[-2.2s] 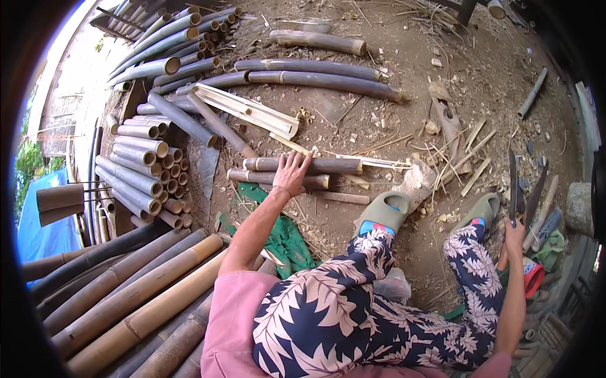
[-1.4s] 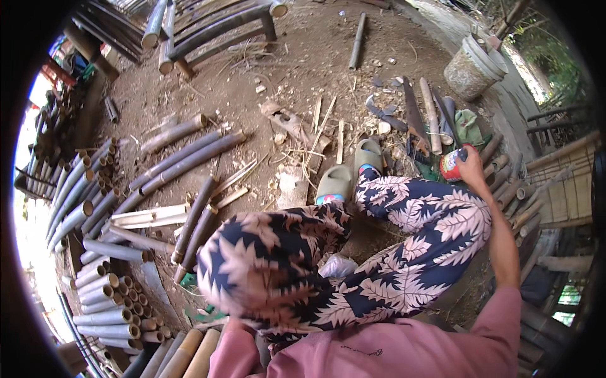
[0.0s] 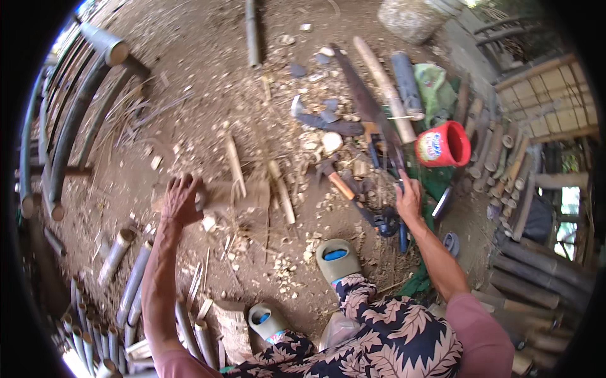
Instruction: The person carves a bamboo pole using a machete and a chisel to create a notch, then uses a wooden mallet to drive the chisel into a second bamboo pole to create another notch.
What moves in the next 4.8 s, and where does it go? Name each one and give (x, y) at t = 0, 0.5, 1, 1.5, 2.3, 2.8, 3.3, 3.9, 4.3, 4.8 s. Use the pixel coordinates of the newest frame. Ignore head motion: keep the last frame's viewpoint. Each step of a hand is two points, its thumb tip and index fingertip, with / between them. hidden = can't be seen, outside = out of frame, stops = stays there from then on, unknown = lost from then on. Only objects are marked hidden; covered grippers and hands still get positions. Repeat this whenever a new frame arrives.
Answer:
machete with wooden handle: (397, 159) (385, 171) stops
pale log with a split hollow: (216, 196) (164, 270) (237, 233) (213, 166) (220, 202) (213, 207) stops
short thick wooden block: (233, 331) (233, 331) (231, 323) (216, 337) stops
long thick purplish bamboo pole: (134, 282) (134, 282) (134, 282) (134, 282) (120, 261) (222, 203) (266, 234) (271, 240) (277, 238) (268, 235)
long dark curved bamboo pole: (138, 302) (138, 302) (138, 302) (138, 302) (138, 302) (138, 302) (138, 302) (138, 302) (138, 302) (145, 281)
left hand: (198, 208)/(199, 183) (168, 279)/(163, 249) (248, 324)/(223, 307) (193, 306)/(189, 306) (131, 268)/(113, 244) (170, 175)/(168, 168) (233, 225)/(224, 232) (303, 246)/(285, 251) (172, 253)/(164, 254) (137, 285)/(149, 290)
right hand: (399, 188)/(402, 170) (207, 287)/(185, 237) (260, 243)/(258, 221) (237, 186)/(235, 155) (244, 197)/(216, 181) (251, 270)/(251, 244) (300, 279)/(299, 249) (349, 285)/(350, 265) (342, 293)/(339, 270) (320, 293)/(317, 267)

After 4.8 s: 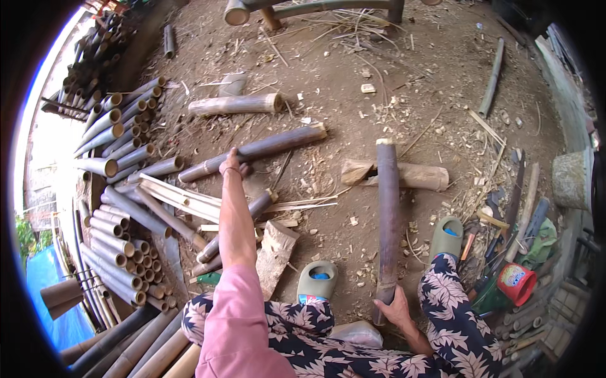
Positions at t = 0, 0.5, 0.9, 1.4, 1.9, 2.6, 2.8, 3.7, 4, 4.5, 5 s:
long thick purplish bamboo pole: (388, 227) (408, 189) (411, 191) (413, 195) (423, 199) (403, 241) (402, 244) (403, 212) (411, 208) (393, 235) (392, 243)
long dark curved bamboo pole: (254, 151) (316, 181) (383, 191) (389, 193) (397, 198) (379, 239) (377, 241) (384, 218) (393, 218) (326, 187) (333, 171)
left hand: (233, 144)/(235, 158) (315, 164)/(326, 161) (387, 227)/(396, 202) (393, 244)/(394, 219) (395, 253)/(399, 227) (384, 203)/(386, 206) (383, 206)/(385, 209) (394, 243)/(385, 222) (400, 251)/(392, 226) (334, 179)/(311, 163) (353, 187)/(361, 164)
right hand: (376, 300)/(393, 281) (398, 277)/(406, 258) (399, 286)/(411, 261) (390, 290)/(406, 265) (392, 290)/(405, 269) (399, 275)/(404, 256) (398, 276)/(401, 257) (384, 294)/(402, 267) (385, 294)/(405, 269) (380, 299)/(394, 284) (379, 299)/(391, 282)

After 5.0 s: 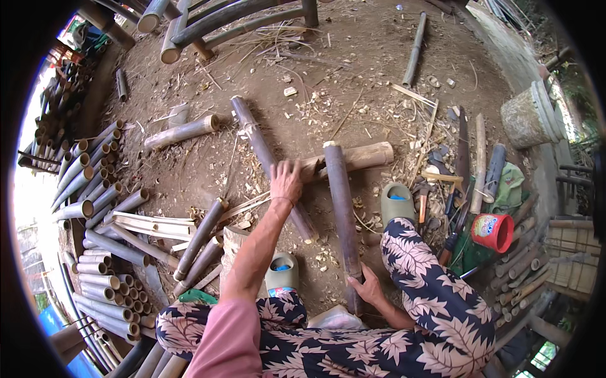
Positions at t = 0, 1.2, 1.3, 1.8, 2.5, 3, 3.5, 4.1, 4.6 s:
machete with wooden handle: (459, 222) (461, 222) (473, 225) (455, 187) (417, 128) (323, 139) (369, 140) stops
long thick purplish bamboo pole: (344, 222) (341, 189) stops
long dark curved bamboo pole: (271, 168) (283, 163) (283, 163) (259, 126) (250, 131) stops
short purplish bamboo tube: (200, 265) (200, 265) (200, 265) (200, 265) (200, 265) (200, 265) (200, 264) (189, 281) (212, 279)
frayed wooden club mallet: (182, 132) (182, 132) (182, 132) (182, 132) (181, 137) (172, 165) (437, 132) (421, 144) (421, 144)
left hand: (295, 180)/(298, 158) (351, 213)/(333, 211) (355, 219)/(340, 214) (271, 184)/(269, 173) (215, 135)/(211, 118) (135, 126)/(127, 129) (199, 249)/(207, 252) (188, 272)/(191, 274) (216, 270)/(218, 270)
right hand: (349, 280)/(358, 261) (439, 242)/(458, 231) (454, 247)/(472, 236) (515, 265)/(518, 256) (451, 176)/(452, 159) (314, 180)/(311, 125) (425, 138)/(442, 123) (338, 156)/(335, 129) (236, 213)/(225, 206)

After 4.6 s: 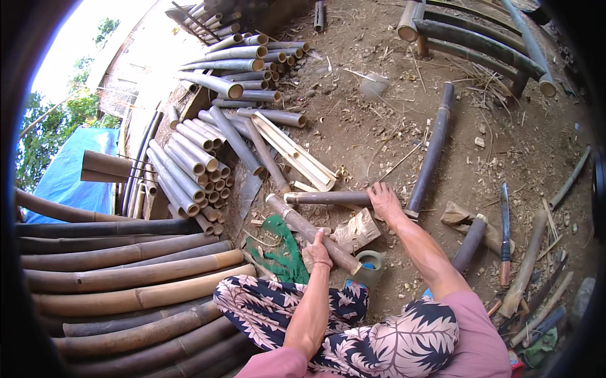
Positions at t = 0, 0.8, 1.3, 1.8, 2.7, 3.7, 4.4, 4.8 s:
machete with wooden handle: (506, 230) (506, 230) (503, 220) (533, 243) (536, 241) (516, 245) (485, 268) (531, 244)
short brown bamboo tube: (336, 198) (467, 206) (484, 207) (492, 219) (485, 224) (486, 221) (499, 214) (441, 182)
short purplish bamboo tube: (312, 233) (398, 174) (410, 172) stops
left hand: (321, 229)/(321, 229) (409, 171)/(397, 166) (480, 205)/(471, 184) (474, 226)/(469, 207) (491, 230)/(484, 205) (490, 229)/(482, 204) (493, 222)/(488, 199) (464, 139)/(449, 131)
right hand: (373, 200)/(369, 187) (442, 261)/(439, 245) (494, 258)/(513, 244) (516, 271)/(523, 258) (524, 274)/(525, 264) (518, 271)/(518, 265) (507, 283)/(510, 280) (518, 279)/(532, 259)

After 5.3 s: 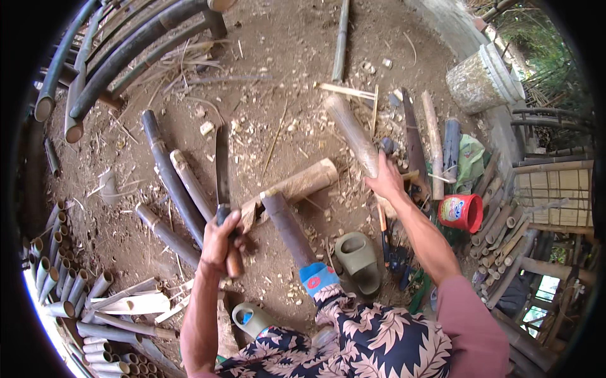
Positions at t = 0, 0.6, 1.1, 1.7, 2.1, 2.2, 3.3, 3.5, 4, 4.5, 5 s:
machete with wooden handle: (223, 184) (235, 209) (246, 219) (245, 220) (247, 219) (242, 221) (260, 252) (260, 251) (258, 244) stops
frayed wooden club mallet: (357, 140) (429, 173) (370, 153) (325, 143) (351, 133) (300, 204) (362, 156) (360, 160) (304, 246) (324, 219) (338, 286)
left hand: (238, 212)/(236, 217) (217, 227)/(199, 228) (228, 233)/(206, 234) (227, 235)/(205, 247) (228, 235)/(206, 249) (229, 233)/(205, 248) (235, 274)/(227, 268) (234, 273)/(227, 268) (225, 266)/(222, 261) (226, 262)/(224, 258) (225, 260)/(221, 256)
right hand: (365, 177)/(381, 152) (444, 199)/(416, 168) (402, 212)/(388, 160) (342, 204)/(345, 149) (345, 186)/(360, 130) (348, 218)/(338, 171) (367, 205)/(375, 157) (365, 208)/(372, 158) (346, 229)/(329, 215) (350, 227)/(335, 214) (352, 243)/(335, 227)

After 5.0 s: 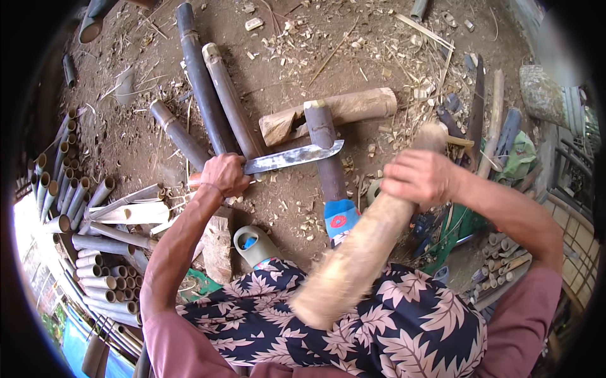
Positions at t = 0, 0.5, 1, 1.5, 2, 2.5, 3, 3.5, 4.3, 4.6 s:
machete with wooden handle: (286, 158) (274, 119) (263, 166) (276, 130) (274, 137) (284, 167) (271, 156) (150, 129) stops
frayed wooden club mallet: (369, 236) (376, 222) (453, 126) (423, 114) (369, 136) (397, 98) (372, 155) (326, 22) stops
dark curved knife: hidden hidden hidden hidden hidden hidden hidden (457, 130) (459, 127) (527, 240)
short flat bamboo strip: (458, 141) (458, 141) (458, 141) (458, 141) (458, 141) (458, 141) (458, 141) (458, 141) (455, 155) (538, 233)
left hand: (242, 173)/(239, 167) (245, 146)/(235, 151) (249, 160)/(223, 153) (251, 142)/(222, 148) (254, 144)/(228, 148) (245, 186)/(241, 168) (240, 169)/(233, 161) (162, 147)/(145, 149) (205, 101)/(201, 89) (198, 135)/(198, 127)
right hand: (397, 192)/(387, 167) (423, 242)/(416, 204) (451, 193)/(453, 150) (421, 178)/(431, 124) (400, 175)/(401, 123) (414, 155)/(427, 101) (409, 161)/(392, 124) (475, 125)/(482, 116) (461, 143)/(467, 126) (537, 222)/(528, 214)

